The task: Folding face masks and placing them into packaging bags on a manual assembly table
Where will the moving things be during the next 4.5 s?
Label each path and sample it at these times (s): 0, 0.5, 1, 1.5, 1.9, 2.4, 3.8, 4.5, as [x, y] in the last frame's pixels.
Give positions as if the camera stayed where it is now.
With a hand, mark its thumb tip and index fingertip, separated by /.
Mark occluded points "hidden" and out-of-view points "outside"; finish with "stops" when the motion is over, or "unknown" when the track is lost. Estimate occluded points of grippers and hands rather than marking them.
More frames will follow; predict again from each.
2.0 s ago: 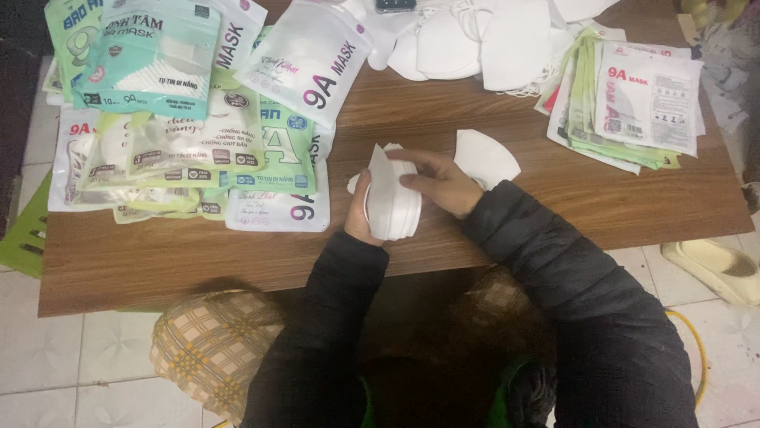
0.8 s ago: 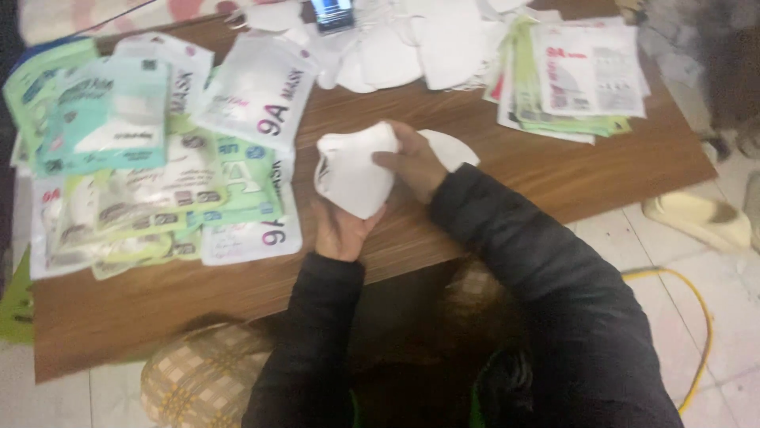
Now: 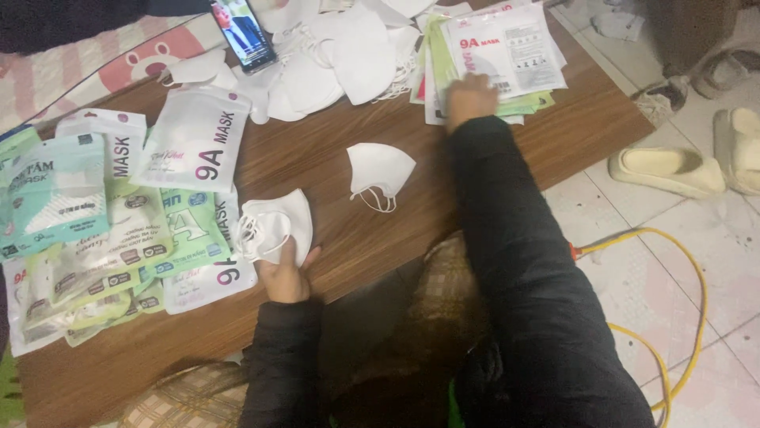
stack of folded white masks: [275, 228] [277, 233] [178, 274] [288, 245] [322, 170] [360, 134] [349, 166] [341, 224]
white packaging bag with red 9A MASK print: [505, 52] [504, 58] [347, 210] [311, 216] [315, 224] [319, 220] [312, 231] [299, 243]
left hand: [288, 239]/[271, 230] [293, 240]/[275, 232] [205, 273]/[181, 273] [303, 262]/[295, 241] [323, 241]/[294, 223] [372, 223]/[340, 186] [368, 250]/[340, 239] [334, 246]/[331, 239]
right hand: [457, 109]/[461, 92] [474, 86]/[476, 87] [300, 177]/[308, 180] [319, 239]/[290, 224] [315, 184]/[330, 164] [353, 138]/[359, 118] [340, 173]/[352, 150] [330, 233]/[331, 206]

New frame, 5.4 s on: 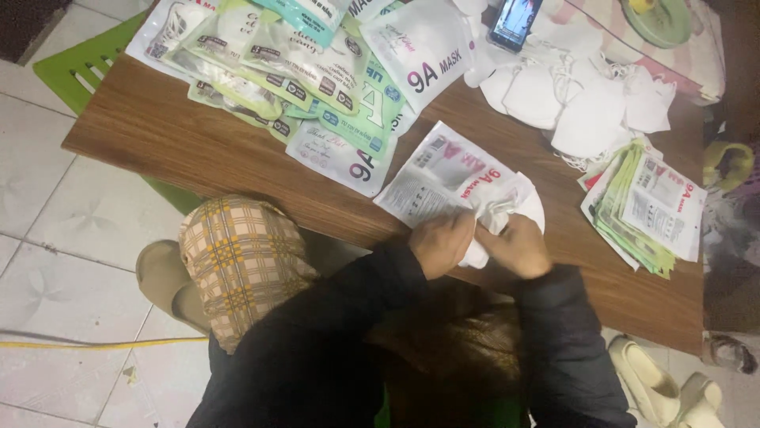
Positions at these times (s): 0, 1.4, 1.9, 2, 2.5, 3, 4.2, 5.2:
white packaging bag with red 9A MASK print: [442, 184] [384, 25] stops
single white face mask: hidden [532, 208] [526, 199] [529, 196] [562, 201] [587, 188] stops
small bunch of white masks: [601, 120] [601, 120] [601, 120] [601, 120] [601, 120] [607, 110] [644, 84] [595, 127]
left hand: [473, 230]/[467, 226] [416, 90]/[368, 94] [456, 203]/[456, 193] [456, 201]/[458, 191] [455, 192]/[459, 185] [450, 189]/[454, 183] [450, 186]/[454, 182] [469, 183]/[470, 161]
right hand: [475, 228]/[490, 227] [525, 188]/[537, 174] [507, 200]/[521, 190] [508, 198]/[516, 191] [567, 198]/[571, 195] [576, 151]/[610, 120] [582, 122]/[599, 109] [485, 204]/[484, 194]

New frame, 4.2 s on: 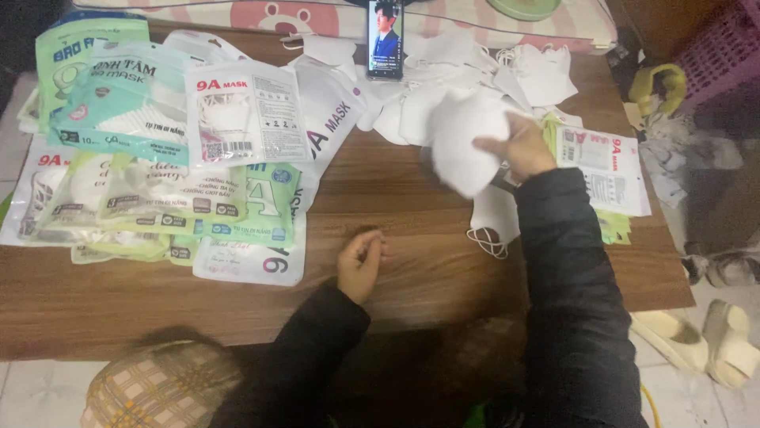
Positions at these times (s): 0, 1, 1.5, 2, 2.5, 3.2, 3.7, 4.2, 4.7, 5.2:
small bunch of white masks: [467, 143] [380, 266] stops
aligned stack of white masks: hidden [407, 262] [374, 258] [366, 255] [380, 264] [387, 272] [346, 243] [343, 241] [384, 267] [391, 273]
single white face mask: hidden hidden [429, 232] [426, 226] [404, 261] [398, 271] hidden hidden hidden hidden
single white face mask: hidden hidden hidden hidden hidden hidden [415, 234] [418, 236] [398, 270] [398, 272]
left hand: [379, 242]/[383, 235] [381, 250]/[373, 229] [354, 243]/[364, 233] [344, 240]/[352, 233] [360, 244]/[367, 238] [371, 249]/[377, 239] [324, 234]/[330, 225] [323, 234]/[328, 224] [362, 248]/[369, 239] [382, 255]/[383, 240]
right hand: [472, 145]/[486, 124] [416, 252]/[413, 241] [425, 228]/[437, 208] [431, 227]/[438, 216] [395, 255]/[398, 247] [382, 257]/[387, 251] [419, 225]/[432, 203] [426, 224]/[436, 215] [389, 259]/[393, 245] [382, 261]/[386, 245]

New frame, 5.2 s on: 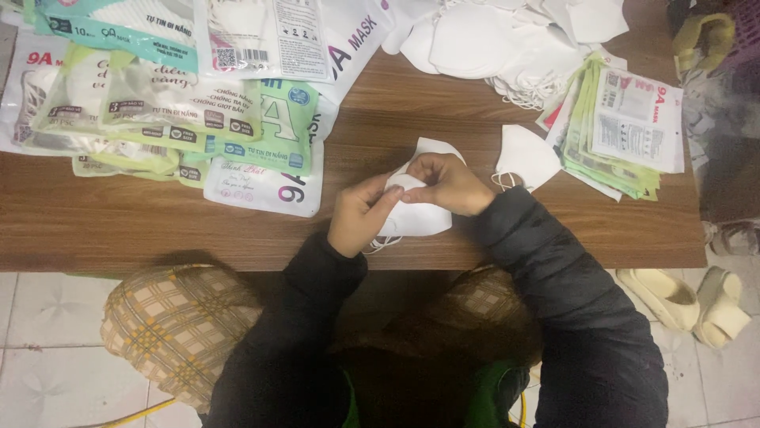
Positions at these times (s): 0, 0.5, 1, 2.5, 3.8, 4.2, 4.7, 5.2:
small bunch of white masks: [437, 149] [428, 172] [435, 167] hidden hidden hidden hidden hidden
aligned stack of white masks: [410, 208] [367, 168] [362, 165] [398, 203] [395, 199] [381, 186] [402, 202] [392, 195]
loose pile of white masks: [461, 44] [461, 44] [461, 44] [465, 52] [461, 155] [492, 158] stops
single white face mask: hidden hidden hidden hidden hidden [465, 156] [414, 201] hidden
left hand: [404, 187]/[405, 173] [348, 157]/[350, 148] [345, 157]/[345, 147] [378, 179]/[381, 173] [372, 174]/[374, 168] [363, 171]/[364, 163] [382, 179]/[382, 169] [374, 174]/[376, 162]
right hand: [400, 197]/[405, 181] [431, 158]/[443, 137] [446, 164]/[452, 156] [468, 70]/[480, 82] [457, 139]/[474, 116] [474, 140]/[478, 131] [411, 173]/[409, 166] [434, 143]/[433, 136]

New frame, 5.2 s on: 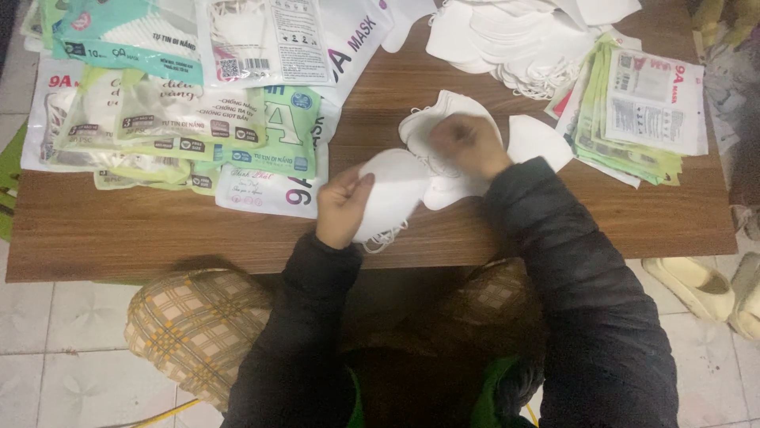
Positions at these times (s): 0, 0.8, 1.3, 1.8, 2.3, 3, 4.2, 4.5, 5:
aligned stack of white masks: [389, 194] [383, 189] [397, 198] [400, 206] [403, 207] [394, 202] [393, 202] [393, 202] [381, 198]
single white face mask: hidden [461, 131] [414, 198] [411, 208] [409, 207] hidden hidden hidden hidden
single white face mask: hidden hidden hidden hidden hidden [451, 127] [453, 125] [453, 128] [447, 142]
left hand: [370, 174]/[372, 162] [364, 171]/[364, 161] [365, 173]/[365, 164] [376, 176]/[378, 167] [387, 183]/[388, 170] [380, 180]/[381, 167] [378, 180]/[380, 167] [378, 180]/[379, 167] [365, 173]/[365, 162]
right hand: [432, 139]/[431, 131] [471, 109]/[482, 97] [406, 183]/[410, 170] [399, 186]/[399, 172] [397, 179]/[404, 171] [453, 135]/[481, 104] [456, 136]/[484, 104] [461, 135]/[482, 108] [454, 132]/[461, 102]

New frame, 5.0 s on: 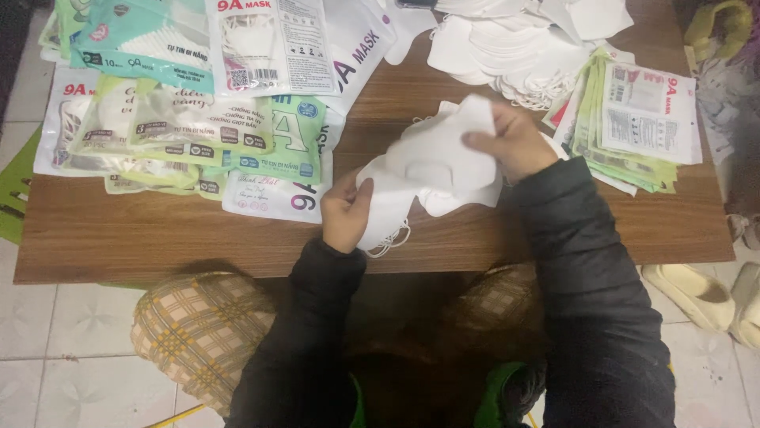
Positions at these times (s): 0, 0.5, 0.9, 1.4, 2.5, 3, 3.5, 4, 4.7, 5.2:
aligned stack of white masks: [385, 202] [403, 207] [401, 205] [397, 203] [396, 201] [401, 205] [401, 204] [402, 204] [386, 202] [396, 206]
single white face mask: [449, 149] [414, 205] [408, 205] hidden hidden hidden hidden hidden hidden hidden
single white face mask: hidden hidden hidden [451, 136] [477, 105] [414, 206] [412, 199] hidden hidden hidden
single white face mask: hidden hidden hidden hidden hidden hidden hidden [454, 135] [439, 171] [403, 209]
left hand: [370, 178]/[369, 167] [386, 185]/[384, 172] [384, 183]/[382, 171] [383, 181]/[382, 171] [377, 182]/[378, 170] [378, 178]/[377, 168] [382, 180]/[380, 171] [380, 179]/[378, 169] stops
right hand: [456, 139]/[462, 110] [403, 198]/[409, 183] [402, 190]/[404, 170] [454, 140]/[481, 111] [491, 98]/[508, 79] [402, 195]/[403, 183] [416, 165]/[416, 156] [455, 141]/[493, 110] [447, 139]/[449, 129] [405, 174]/[408, 167]

